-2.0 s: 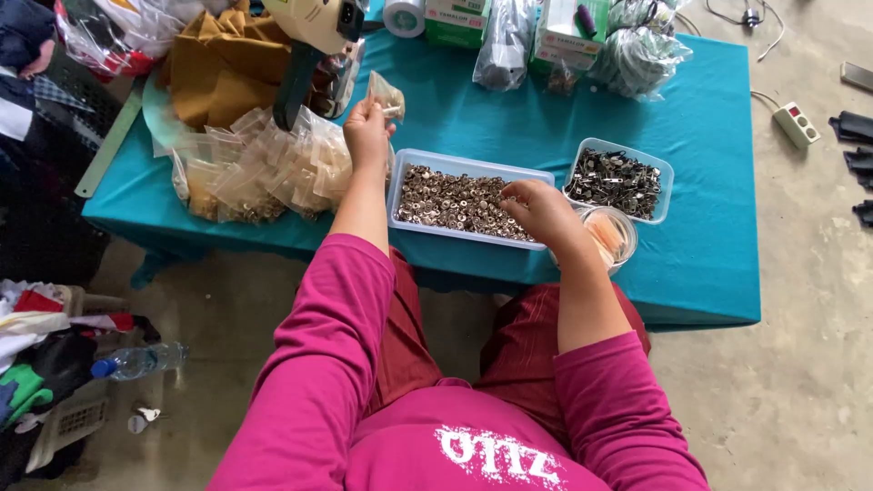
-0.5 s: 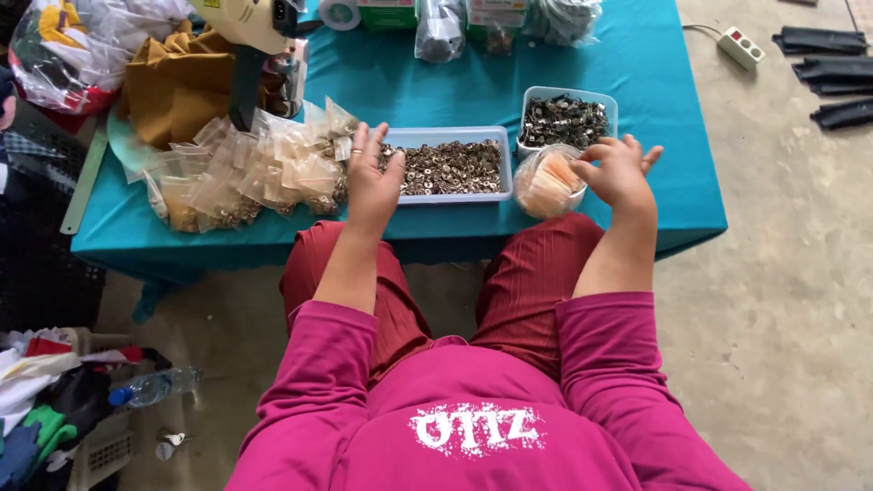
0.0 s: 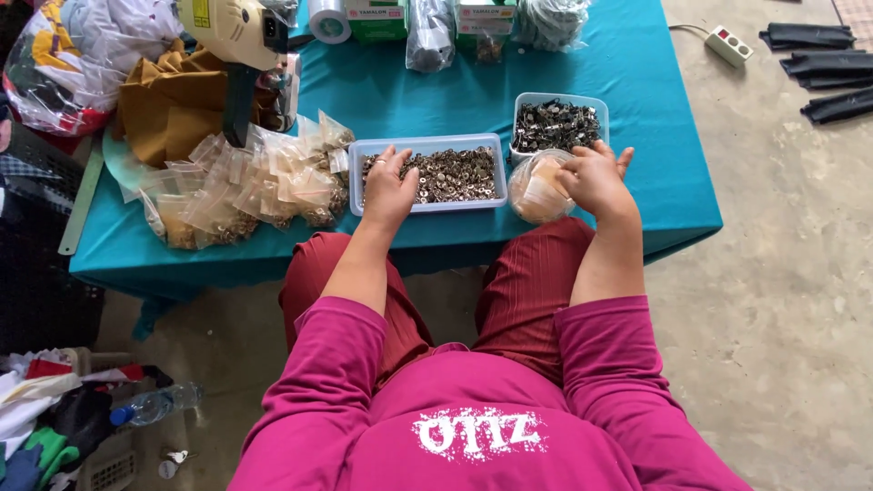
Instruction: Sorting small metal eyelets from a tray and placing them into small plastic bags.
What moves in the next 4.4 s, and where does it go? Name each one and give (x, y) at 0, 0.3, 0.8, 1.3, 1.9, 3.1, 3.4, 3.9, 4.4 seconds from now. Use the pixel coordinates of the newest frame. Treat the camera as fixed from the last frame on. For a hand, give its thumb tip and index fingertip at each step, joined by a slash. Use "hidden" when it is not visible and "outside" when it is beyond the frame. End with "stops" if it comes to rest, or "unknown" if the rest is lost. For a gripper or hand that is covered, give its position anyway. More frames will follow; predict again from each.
small clear zip bag: (551, 172) (568, 143) (444, 164) (429, 168) (427, 169) (416, 220) (420, 220) (398, 177) (395, 160)
left hand: (417, 169)/(411, 149) (424, 163)/(422, 144) (437, 168)/(444, 167) (434, 162)/(439, 159) (428, 161)/(428, 162) (445, 211)/(440, 216) (447, 216)/(447, 210) (414, 148)/(409, 130) (411, 150)/(398, 128)
right hand: (557, 173)/(558, 170) (587, 137)/(590, 142) (457, 142)/(445, 147) (448, 158)/(449, 155) (445, 158)/(441, 145) (447, 177)/(432, 225) (441, 194)/(450, 230) (453, 174)/(462, 154) (427, 198)/(432, 164)

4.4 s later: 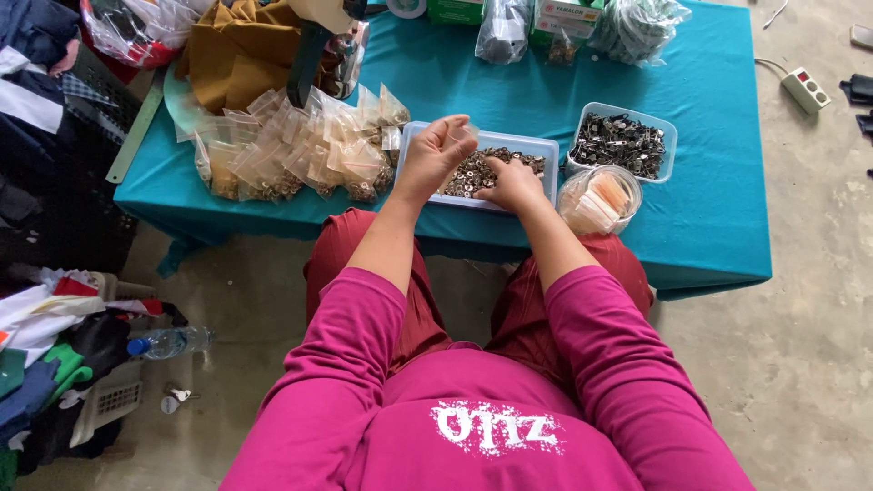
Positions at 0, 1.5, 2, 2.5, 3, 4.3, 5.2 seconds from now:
small clear zip bag: (457, 147) (477, 161) (475, 164) (473, 153) (475, 157) (463, 152) (461, 152)
left hand: (477, 140)/(466, 115) (489, 172)/(486, 144) (486, 173)/(484, 149) (488, 160)/(478, 135) (489, 168)/(481, 139) (475, 161)/(467, 133) (471, 161)/(463, 135)
right hand: (477, 191)/(487, 157) (489, 157)/(493, 152) (493, 162)/(498, 153) (486, 141)/(480, 154) (493, 146)/(486, 155) (502, 166)/(502, 155) (495, 186)/(489, 179)

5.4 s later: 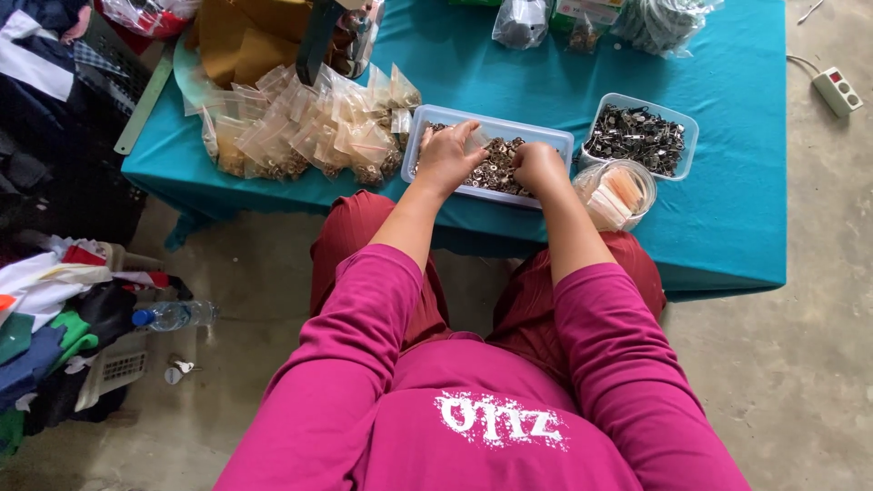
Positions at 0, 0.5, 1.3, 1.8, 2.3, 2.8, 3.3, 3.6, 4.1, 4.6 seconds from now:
small clear zip bag: (476, 140) (480, 143) (487, 151) (496, 152) stops
handful of metal eyelets: hidden (526, 161) (528, 154) (531, 148) (521, 148) stops
left hand: (485, 151)/(480, 123) (489, 154)/(484, 126) (493, 164)/(496, 137) (501, 165)/(503, 135) stops
right hand: (522, 171)/(513, 166) (519, 144)/(523, 140) (523, 153)/(524, 135) (530, 138)/(529, 126) (519, 152)/(516, 133) stops

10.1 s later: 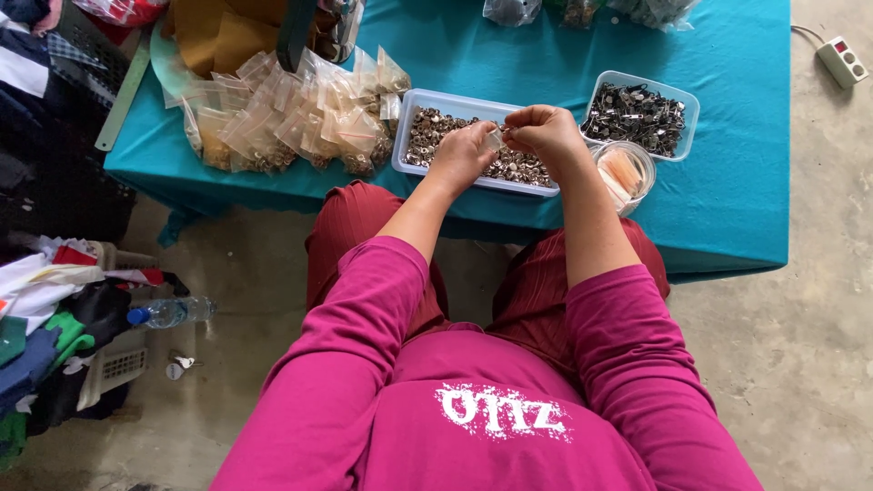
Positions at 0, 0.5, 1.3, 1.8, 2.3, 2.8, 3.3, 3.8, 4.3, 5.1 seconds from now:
small clear zip bag: (492, 140) (494, 141) (495, 141) (494, 141) (473, 117) (485, 127) (499, 125) (499, 143) (414, 35) (413, 73)
left hand: (494, 155)/(496, 129) (494, 154)/(495, 129) (493, 155)/(495, 130) (492, 157)/(495, 130) (482, 110)/(475, 91) (488, 127)/(482, 94) (509, 150)/(511, 129) (502, 135)/(507, 133) (407, 27)/(409, 20) (414, 103)/(406, 75)
right hand: (511, 138)/(505, 117) (512, 140)/(504, 115) (507, 134)/(499, 118) (506, 134)/(498, 119) (516, 175)/(509, 151) (509, 99)/(497, 92) (517, 96)/(517, 99) (501, 119)/(505, 120) (531, 97)/(528, 96) (656, 107)/(658, 107)

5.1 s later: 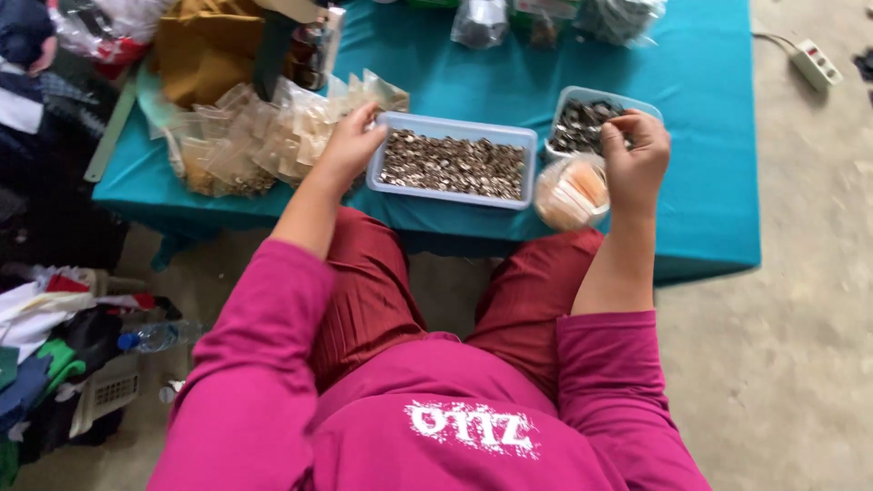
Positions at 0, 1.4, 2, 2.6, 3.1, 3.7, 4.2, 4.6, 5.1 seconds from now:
small clear zip bag: hidden (516, 264) (489, 375) (466, 372) (460, 328) (453, 286) (411, 144) (423, 148) (431, 152)
left hand: (385, 128)/(377, 101) (476, 307)/(464, 241) (474, 378)/(477, 376) (475, 369)/(473, 355) (468, 364)/(489, 355) (472, 283)/(475, 272) (434, 152)/(417, 120) (444, 155)/(428, 124) (447, 159)/(434, 128)
right hand: (607, 124)/(609, 123) (537, 258)/(539, 257) (517, 402)/(515, 379) (472, 386)/(470, 380) (474, 374)/(447, 360) (470, 288)/(463, 276) (481, 185)/(490, 164) (500, 167)/(484, 162) (471, 196)/(472, 169)

